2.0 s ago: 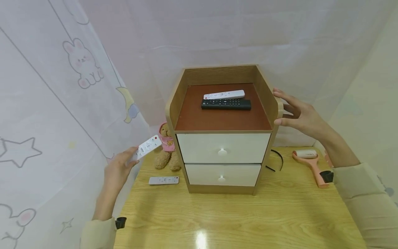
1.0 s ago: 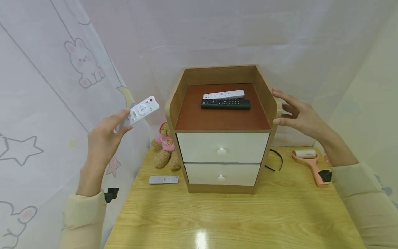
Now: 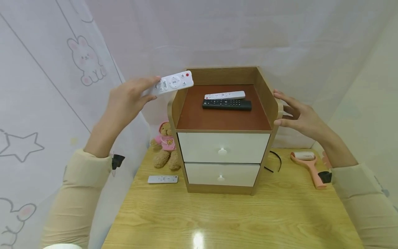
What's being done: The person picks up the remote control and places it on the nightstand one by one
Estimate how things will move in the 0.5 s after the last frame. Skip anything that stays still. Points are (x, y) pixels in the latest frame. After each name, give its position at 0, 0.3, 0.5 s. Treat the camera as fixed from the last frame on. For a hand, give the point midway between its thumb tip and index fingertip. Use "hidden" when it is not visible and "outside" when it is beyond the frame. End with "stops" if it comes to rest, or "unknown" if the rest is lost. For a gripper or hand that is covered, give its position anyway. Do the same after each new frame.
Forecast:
white remote control with red button: (172, 83) (185, 79) (194, 77)
left hand: (152, 89) (164, 84) (174, 83)

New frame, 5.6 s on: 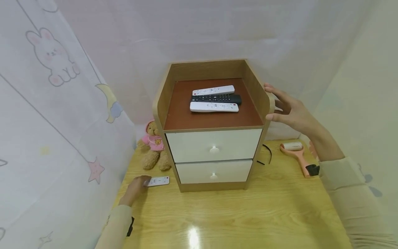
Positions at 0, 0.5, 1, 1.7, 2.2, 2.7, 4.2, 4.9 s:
white remote control with red button: (156, 181) (156, 182) (156, 176) (147, 163) (141, 150) (134, 134) (144, 81) (177, 75)
left hand: (144, 182) (144, 184) (141, 181) (132, 170) (125, 158) (115, 144) (120, 93) (152, 84)

